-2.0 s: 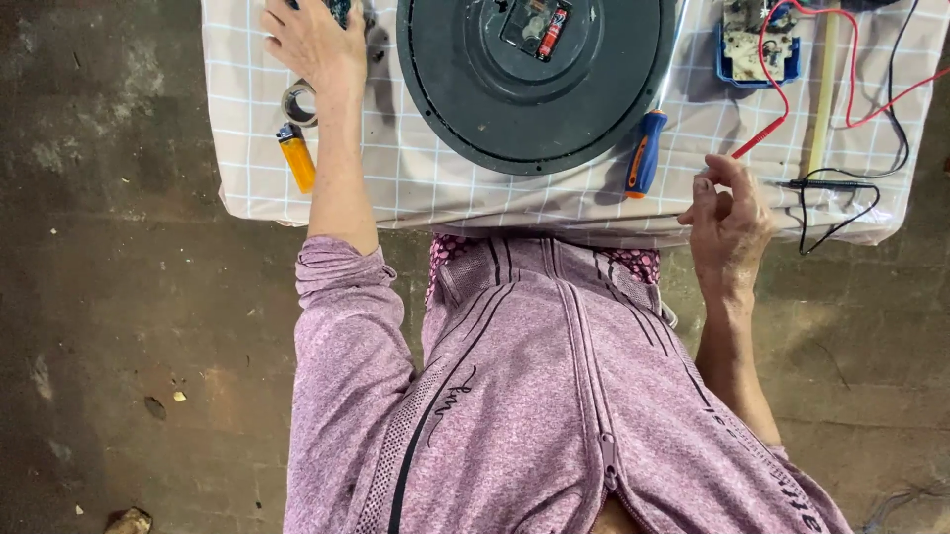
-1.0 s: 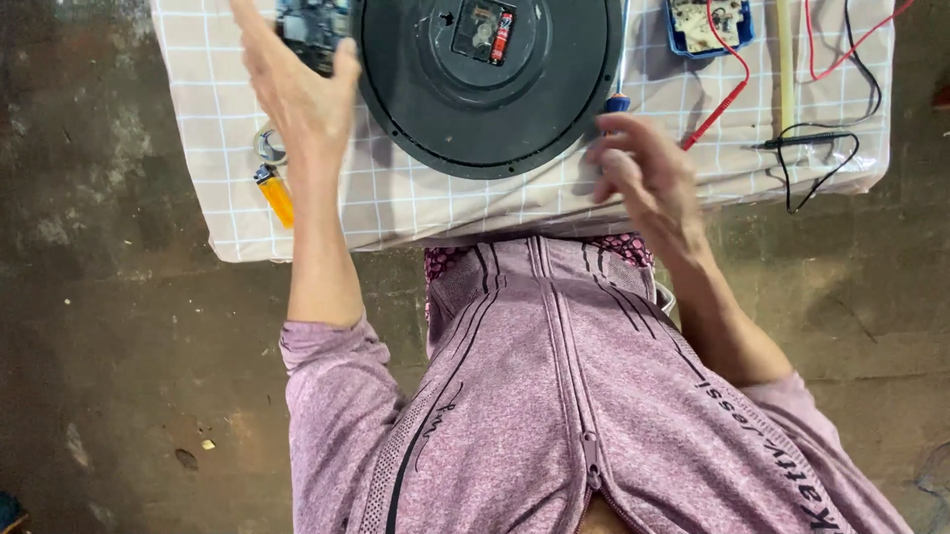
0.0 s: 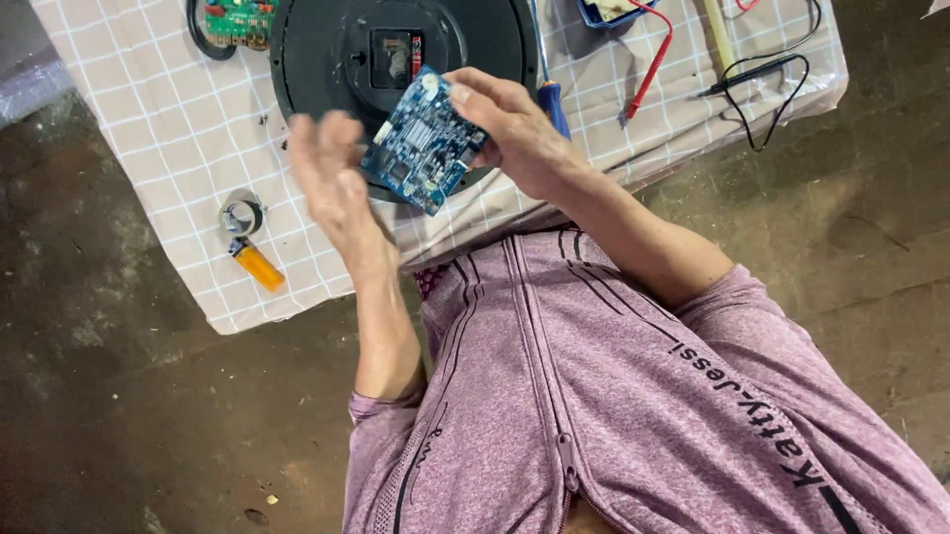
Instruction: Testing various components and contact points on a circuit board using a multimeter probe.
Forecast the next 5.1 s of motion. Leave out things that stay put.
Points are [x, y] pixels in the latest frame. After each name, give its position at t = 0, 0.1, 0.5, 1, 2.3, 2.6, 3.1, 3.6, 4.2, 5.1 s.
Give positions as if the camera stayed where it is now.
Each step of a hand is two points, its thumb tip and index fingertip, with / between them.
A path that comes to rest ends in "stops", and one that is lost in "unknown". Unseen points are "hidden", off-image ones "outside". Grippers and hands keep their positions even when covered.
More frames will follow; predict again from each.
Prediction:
red multimeter probe: [649, 76] [649, 76] [649, 76] [649, 76] [594, 89] [606, 93] [604, 109] [609, 111] [615, 129] [537, 195]
left hand: [352, 176]/[301, 119] [328, 174]/[364, 123] [371, 145]/[407, 120] [347, 161]/[374, 124] [371, 158]/[401, 131] [360, 152]/[392, 123] [361, 156]/[383, 147] [361, 171]/[378, 165] [359, 166]/[379, 157] [374, 198]/[375, 189]
right hand: [451, 93]/[432, 103] [435, 102]/[419, 113] [451, 115]/[441, 79] [651, 62]/[685, 77] [591, 94]/[578, 91] [601, 93]/[584, 92] [596, 114]/[580, 109] [602, 113]/[582, 109] [609, 130]/[590, 121] [526, 211]/[508, 178]

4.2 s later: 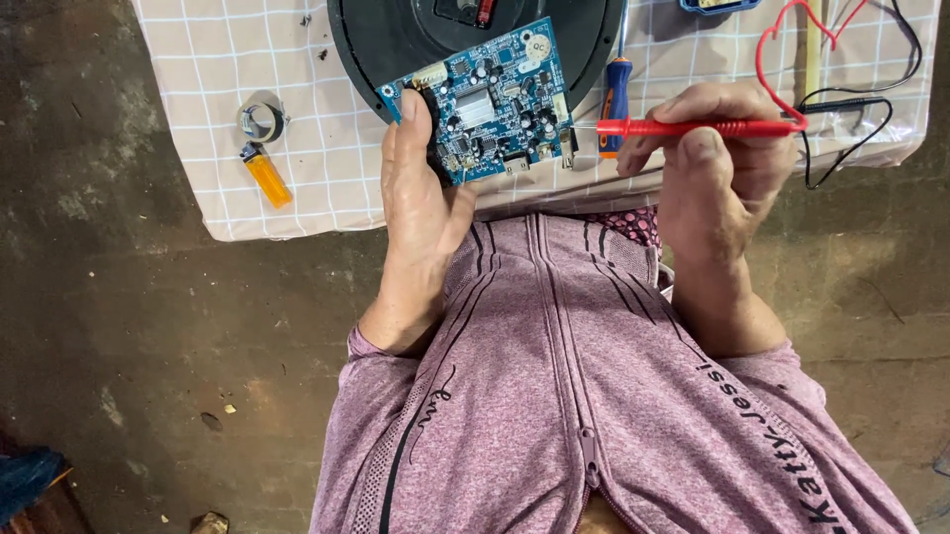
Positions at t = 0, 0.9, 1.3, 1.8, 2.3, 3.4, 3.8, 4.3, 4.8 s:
blue circuit board: [482, 101] [476, 100] [482, 106] [486, 106] [483, 108] [489, 112] [494, 111] [499, 112] [485, 94]
red multimeter probe: [695, 129] [591, 180] [583, 172] [582, 167] [636, 174] [671, 154] [671, 136] [685, 112] [705, 107]
left hand: [410, 99]/[428, 96] [423, 139]/[416, 130] [431, 143]/[438, 127] [432, 140]/[466, 133] [419, 151]/[455, 134] [422, 117]/[442, 142] [420, 119]/[440, 118] [428, 129]/[474, 86] [404, 100]/[433, 91]
right hand: [696, 129]/[673, 114] [579, 194]/[570, 154] [572, 188]/[559, 142] [570, 182]/[559, 139] [616, 192]/[617, 150] [664, 158]/[649, 137] [658, 141]/[644, 122] [675, 109]/[646, 101] [706, 101]/[684, 97]

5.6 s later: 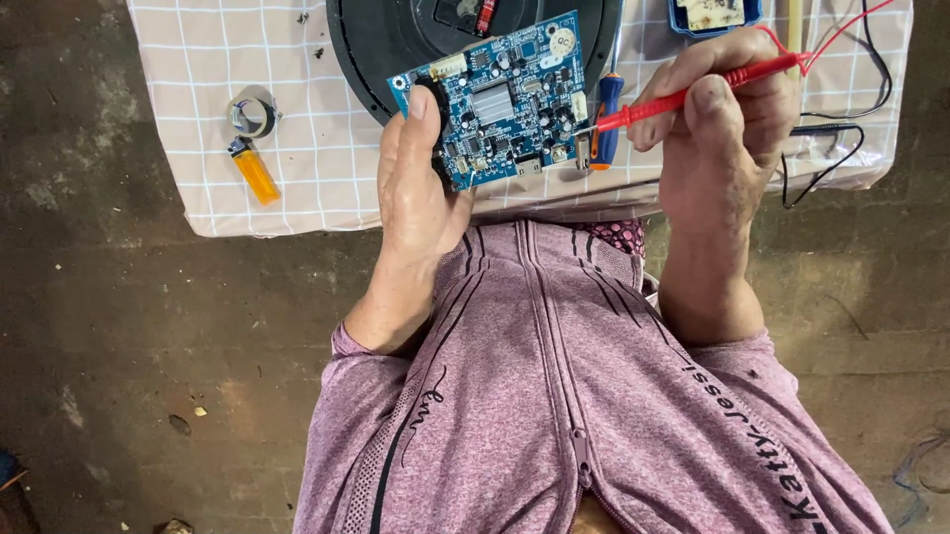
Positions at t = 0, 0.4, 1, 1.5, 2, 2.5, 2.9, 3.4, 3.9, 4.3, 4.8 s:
blue circuit board: [494, 101] [499, 106] [503, 109] [497, 104] [488, 98] [490, 101] [492, 101] [486, 85] [490, 87] [503, 83] [511, 85]
red multimeter probe: [698, 92] [688, 98] [683, 83] [698, 78] [694, 99] [691, 96] [690, 96] [715, 106] [665, 135] [631, 161] [620, 167]
left hand: [421, 93]/[448, 86] [427, 96]/[449, 88] [435, 99]/[461, 85] [426, 95]/[444, 90] [409, 90]/[433, 95] [414, 95]/[437, 100] [421, 90]/[435, 123] [423, 90]/[421, 59] [421, 91]/[440, 67] [491, 168]/[430, 80] [441, 92]/[466, 72]
right hand: [701, 77]/[679, 79] [685, 82]/[659, 88] [671, 71]/[641, 83] [697, 60]/[667, 76] [695, 91]/[656, 91] [688, 86]/[647, 88] [688, 86]/[651, 91] [735, 89]/[700, 99] [672, 118]/[641, 131] [639, 163]/[616, 151] [624, 170]/[599, 162]

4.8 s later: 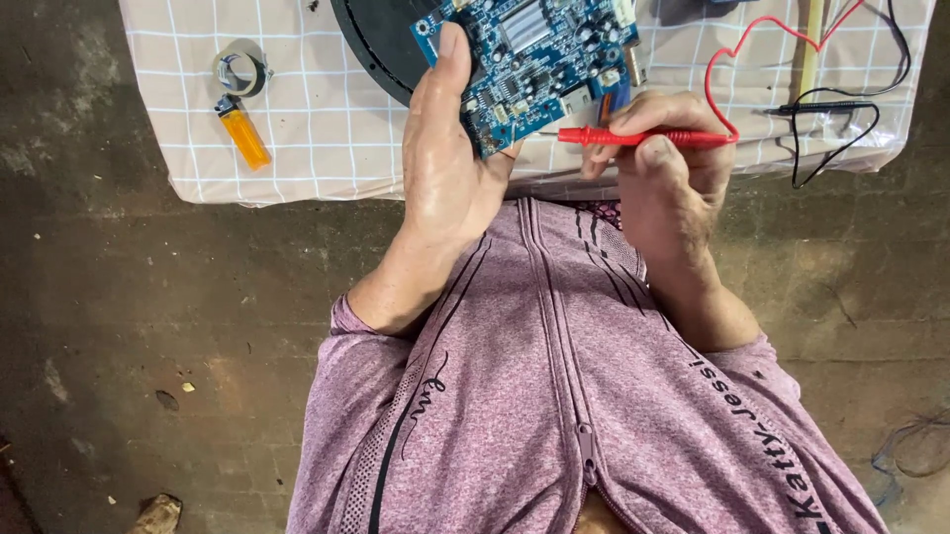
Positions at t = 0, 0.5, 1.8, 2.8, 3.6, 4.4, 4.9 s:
blue circuit board: [527, 47] [477, 88] [476, 91] [502, 114] [520, 125] [524, 133] [527, 135]
red multimeter probe: [643, 138] [696, 132] [646, 102] [668, 77] [673, 67] [673, 53] [705, 63]
left hand: [454, 50]/[479, 32] [418, 50]/[475, 29] [432, 96]/[443, 81] [463, 106]/[492, 74] [481, 112]/[516, 80] [486, 114]/[522, 82] [487, 127]/[526, 94]
right hand: [647, 141]/[621, 132] [706, 123]/[672, 133] [641, 98]/[625, 87] [659, 65]/[629, 66] [662, 52]/[626, 59] [663, 45]/[633, 60] [704, 60]/[673, 56]

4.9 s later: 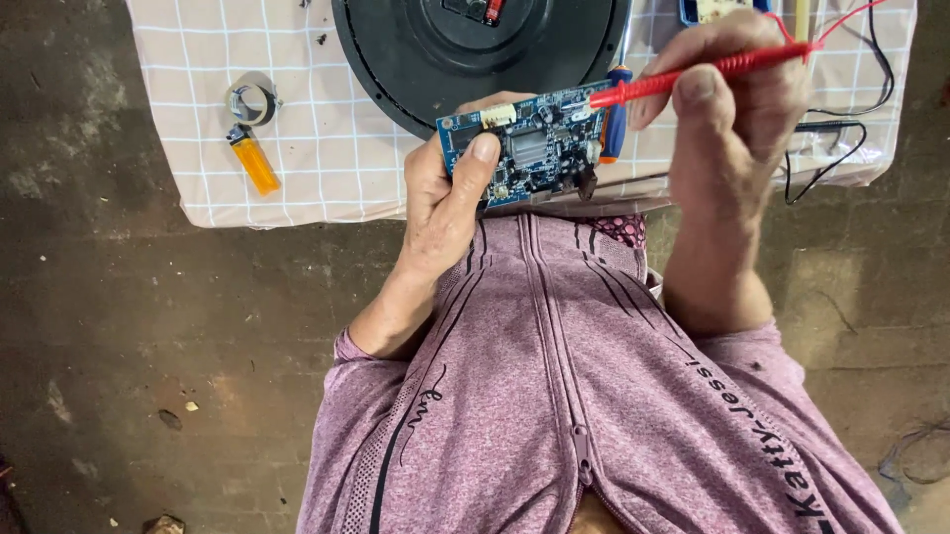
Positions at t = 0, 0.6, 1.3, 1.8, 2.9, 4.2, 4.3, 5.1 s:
blue circuit board: [525, 145] [532, 146] [532, 150] [528, 147] [541, 167] [531, 143] stops
red multimeter probe: [695, 74] [708, 57] [640, 93] [635, 95] [591, 71] [725, 61] [716, 63] [684, 45]
left hand: [487, 139]/[523, 107] [509, 159]/[532, 109] [511, 162]/[529, 107] [505, 160]/[527, 104] [494, 138]/[515, 150] [485, 115]/[503, 113] [480, 114]/[497, 121] [492, 121]/[522, 90]
right hand: [693, 71]/[665, 68] [634, 66]/[626, 72] [573, 83]/[594, 95] [578, 78]/[595, 99] [611, 27]/[598, 62] [700, 58]/[669, 57] [696, 57]/[660, 58] [665, 38]/[636, 47]

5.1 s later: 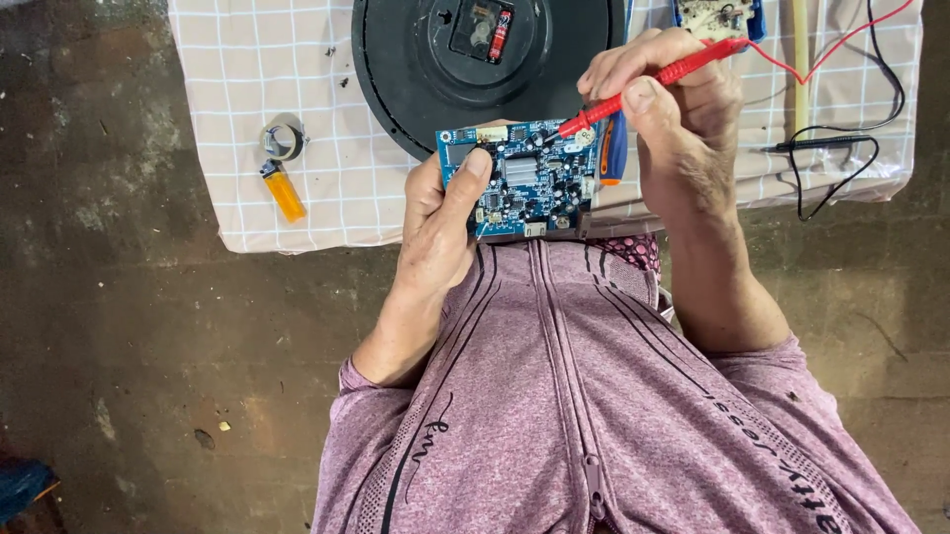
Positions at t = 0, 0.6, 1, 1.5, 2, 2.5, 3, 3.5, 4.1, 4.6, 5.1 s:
blue circuit board: [520, 178] [504, 170] [496, 165] [501, 157] [504, 152] [512, 149] [515, 149] [517, 150] [500, 127] [510, 131] [511, 137]
red multimeter probe: [650, 86] [670, 84] [663, 85] [661, 100] [599, 214] [609, 209] [586, 194] [584, 197] [596, 215] [591, 214] [680, 177]
left hand: [483, 158]/[511, 129] [461, 157]/[466, 164] [454, 150]/[457, 179] [453, 144]/[474, 136] [453, 149]/[473, 132] [452, 142]/[471, 118] [454, 145]/[474, 121] [460, 146]/[477, 122] [438, 133]/[451, 113] [458, 145]/[472, 121] [469, 163]/[495, 128]
right hand: [630, 82]/[609, 89] [658, 68]/[636, 86] [652, 70]/[631, 88] [654, 89]/[632, 89] [575, 241]/[583, 197] [591, 243]/[590, 189] [570, 222]/[567, 171] [567, 225]/[564, 173] [597, 236]/[596, 201] [594, 231]/[585, 194] [690, 204]/[679, 167]

